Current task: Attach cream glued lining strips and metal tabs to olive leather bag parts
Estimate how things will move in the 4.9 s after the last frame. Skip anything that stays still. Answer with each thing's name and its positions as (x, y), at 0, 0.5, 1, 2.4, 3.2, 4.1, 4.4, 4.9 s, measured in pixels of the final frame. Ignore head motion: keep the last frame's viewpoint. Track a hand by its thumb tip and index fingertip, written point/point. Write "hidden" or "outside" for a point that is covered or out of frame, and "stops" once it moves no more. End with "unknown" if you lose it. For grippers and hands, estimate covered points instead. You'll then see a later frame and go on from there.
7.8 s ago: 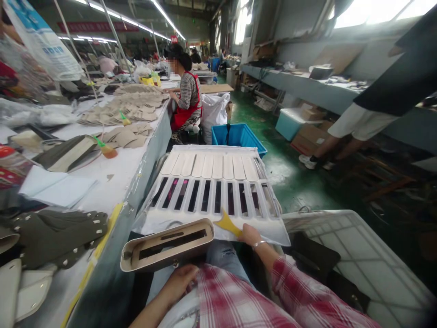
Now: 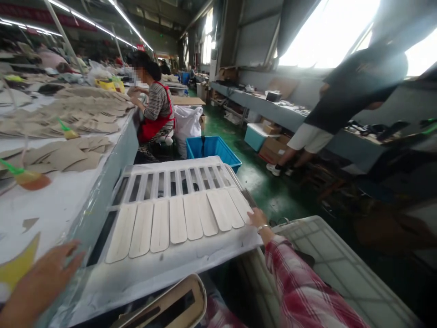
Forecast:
olive leather bag body: (167, 308) (167, 308) (167, 308) (167, 308) outside outside outside outside
cream lining strip: (241, 204) (240, 201) hidden hidden hidden hidden outside outside

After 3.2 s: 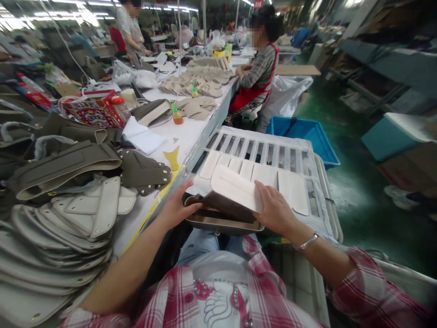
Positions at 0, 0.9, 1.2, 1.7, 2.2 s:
olive leather bag body: (224, 219) (218, 225) (217, 225) (209, 219) (213, 221)
cream lining strip: (237, 189) (218, 213) (217, 215) (215, 211) (229, 213)
left hand: (200, 204)/(194, 182) (192, 204)/(192, 207) (193, 206)/(192, 202) (222, 215)/(221, 215) (228, 220)/(246, 220)
right hand: (253, 208)/(256, 182) (234, 227)/(228, 198) (234, 231)/(224, 204) (227, 229)/(225, 211) (260, 222)/(256, 220)

